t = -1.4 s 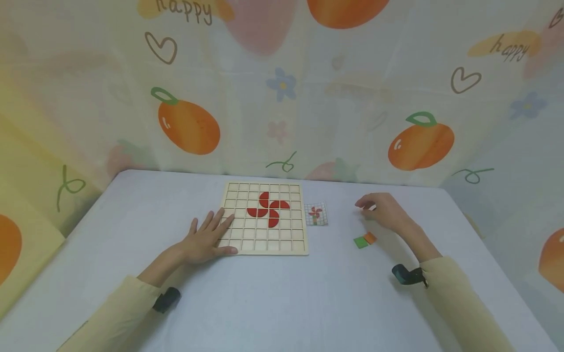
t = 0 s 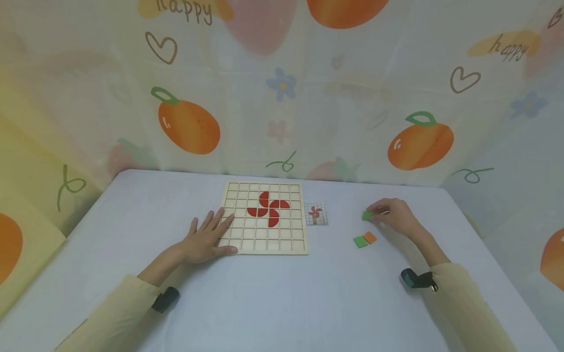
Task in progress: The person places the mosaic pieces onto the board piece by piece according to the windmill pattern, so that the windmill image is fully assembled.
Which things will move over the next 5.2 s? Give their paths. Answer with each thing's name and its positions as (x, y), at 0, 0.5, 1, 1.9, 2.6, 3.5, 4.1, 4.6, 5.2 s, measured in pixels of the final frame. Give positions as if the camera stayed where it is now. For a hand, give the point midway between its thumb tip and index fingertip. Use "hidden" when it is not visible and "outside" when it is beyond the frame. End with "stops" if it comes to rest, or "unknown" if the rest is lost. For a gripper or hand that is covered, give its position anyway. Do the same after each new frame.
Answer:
green square tile: (367, 215) (362, 209) (345, 209) (304, 209) (277, 214) (261, 221) stops
right hand: (363, 214) (358, 207) (341, 206) (302, 208) (274, 210) (257, 217) (256, 219) (259, 217) (288, 212)

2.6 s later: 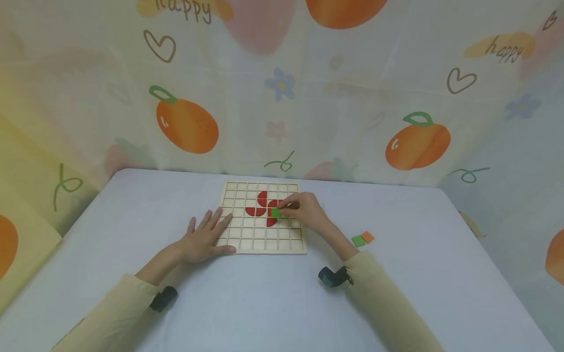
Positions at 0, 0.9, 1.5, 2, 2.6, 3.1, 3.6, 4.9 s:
green square tile: (276, 213) (259, 220) stops
right hand: (273, 210) (255, 216) (255, 218) (257, 217) (287, 212) (320, 214) (341, 222) (363, 232)

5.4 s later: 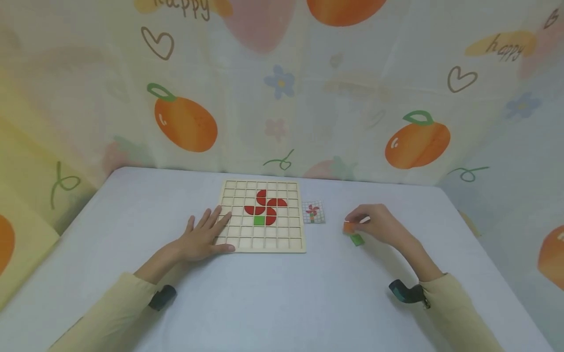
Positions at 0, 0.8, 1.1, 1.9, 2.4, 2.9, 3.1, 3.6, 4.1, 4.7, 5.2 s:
orange square tile: (349, 227) (302, 222) (288, 223) (260, 231) stops
right hand: (343, 225) (297, 218) (282, 219) (254, 227) (253, 227) (253, 228) (253, 228) (261, 226) (289, 222) (325, 224) (351, 235)

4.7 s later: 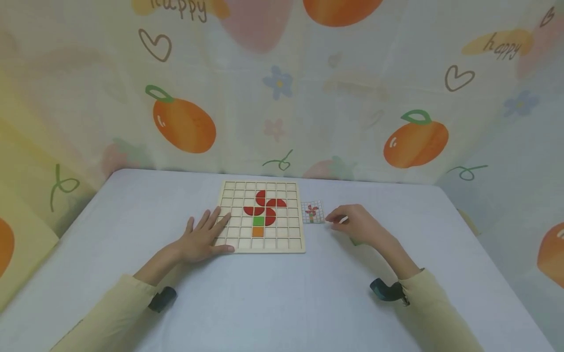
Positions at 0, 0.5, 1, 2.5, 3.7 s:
green square tile: (355, 242) (356, 239) (358, 238) (317, 229) (262, 240)
right hand: (324, 224) (350, 235) (353, 236) (313, 226) (257, 236)

